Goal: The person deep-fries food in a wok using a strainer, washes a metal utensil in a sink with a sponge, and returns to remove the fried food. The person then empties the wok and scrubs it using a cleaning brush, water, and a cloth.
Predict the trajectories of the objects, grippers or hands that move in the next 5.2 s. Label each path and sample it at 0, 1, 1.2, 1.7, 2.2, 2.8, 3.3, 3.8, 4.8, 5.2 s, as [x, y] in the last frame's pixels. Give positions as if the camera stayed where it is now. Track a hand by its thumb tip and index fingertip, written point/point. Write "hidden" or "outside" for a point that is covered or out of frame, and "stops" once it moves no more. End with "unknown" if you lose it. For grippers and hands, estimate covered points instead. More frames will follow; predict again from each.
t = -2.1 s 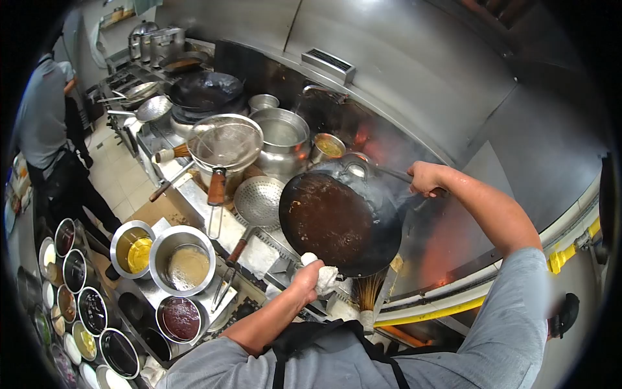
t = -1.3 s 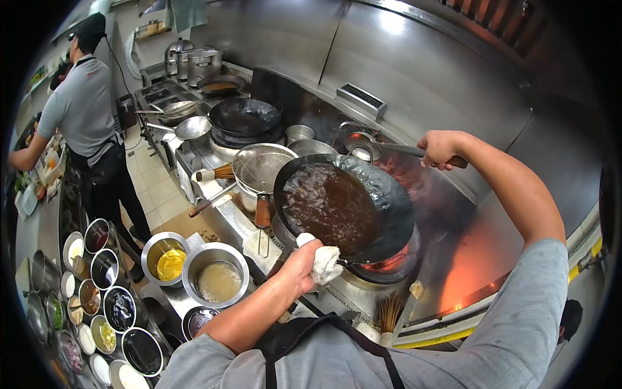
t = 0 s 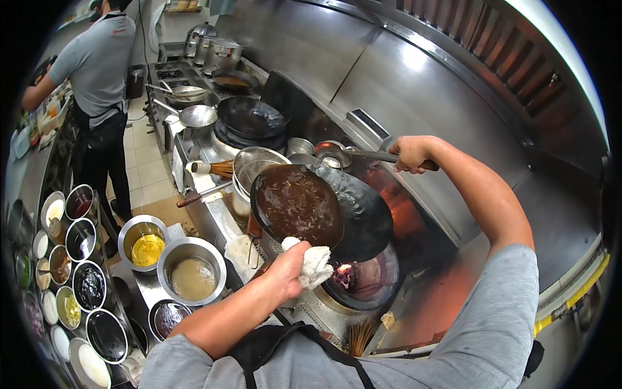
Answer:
large black wok: [322, 213] [324, 209] [323, 208] [326, 206] [327, 200] [332, 187] [329, 171] [354, 169] [363, 262] [358, 268]
long steel ladle with wooden grip: [367, 155] [363, 149] [361, 148] [357, 146] [350, 141] [340, 131] [333, 114] [385, 105] [325, 199] [375, 237]
white cloth: [313, 264] [321, 255] [323, 255] [325, 253] [334, 248] [339, 233] [317, 221] [318, 242] [336, 296] [335, 297]
left hand: [312, 247]/[324, 249] [318, 240]/[330, 241] [320, 240]/[333, 240] [321, 235]/[334, 234] [331, 233]/[342, 232] [333, 215]/[341, 214] [308, 203]/[317, 205] [322, 231]/[331, 235] [340, 286]/[339, 290] [338, 292]/[340, 298]
right hand: [401, 170]/[398, 168] [395, 162]/[392, 158] [395, 160]/[384, 153] [393, 157]/[388, 153] [384, 151]/[381, 149] [363, 135]/[370, 136] [355, 118]/[358, 117] [429, 134]/[425, 132] [334, 197]/[333, 202] [397, 251]/[387, 253]

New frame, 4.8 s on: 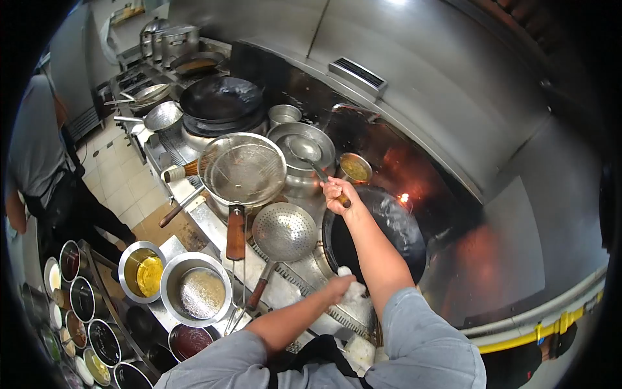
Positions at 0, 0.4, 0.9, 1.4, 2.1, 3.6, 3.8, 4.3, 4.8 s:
large black wok: [377, 233] [372, 244] [377, 238] [377, 238] [377, 238] [373, 238] [376, 236] [377, 234] [371, 255]
long steel ladle with wooden grip: [318, 169] [385, 207] [326, 213] [273, 217] [280, 243] stops
bamboo wok brush: [385, 324] [385, 324] [385, 324] [385, 324] [385, 324] [427, 267] [379, 237] [360, 235] [453, 274]
white cloth: [352, 286] [350, 291] [329, 359] [256, 387] outside [350, 284] [349, 280] [346, 276] [331, 282]
left hand: [354, 274]/[354, 277] [353, 285]/[356, 291] [321, 351]/[328, 350] [254, 386]/[263, 382] [228, 388]/[243, 381] [354, 276]/[353, 283] [352, 273]/[346, 279] [347, 269]/[340, 275] [341, 280]/[325, 277]
right hand: [325, 172]/[325, 178] [416, 233]/[404, 237] [428, 285]/[431, 287] [270, 279]/[276, 275] [322, 376]/[330, 365] [431, 298]/[437, 281] [391, 258]/[394, 247] [373, 254]/[375, 247] [455, 294]/[458, 283]

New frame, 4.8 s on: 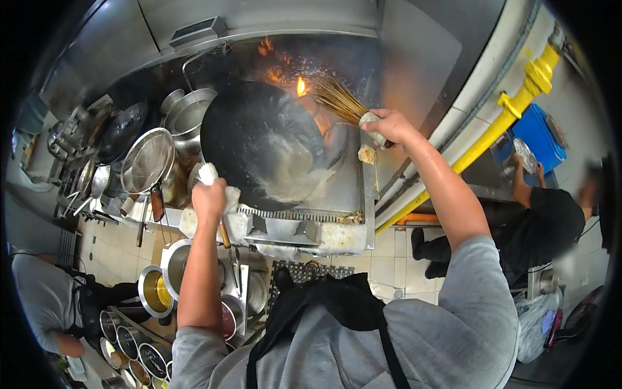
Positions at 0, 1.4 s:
large black wok: [264, 146] [289, 171]
bamboo wok brush: [352, 110] [354, 213]
white cloth: [220, 189] [277, 243]
left hand: [220, 181]/[216, 188] [274, 231]/[278, 229]
right hand: [363, 127]/[368, 116] [325, 278]/[322, 266]

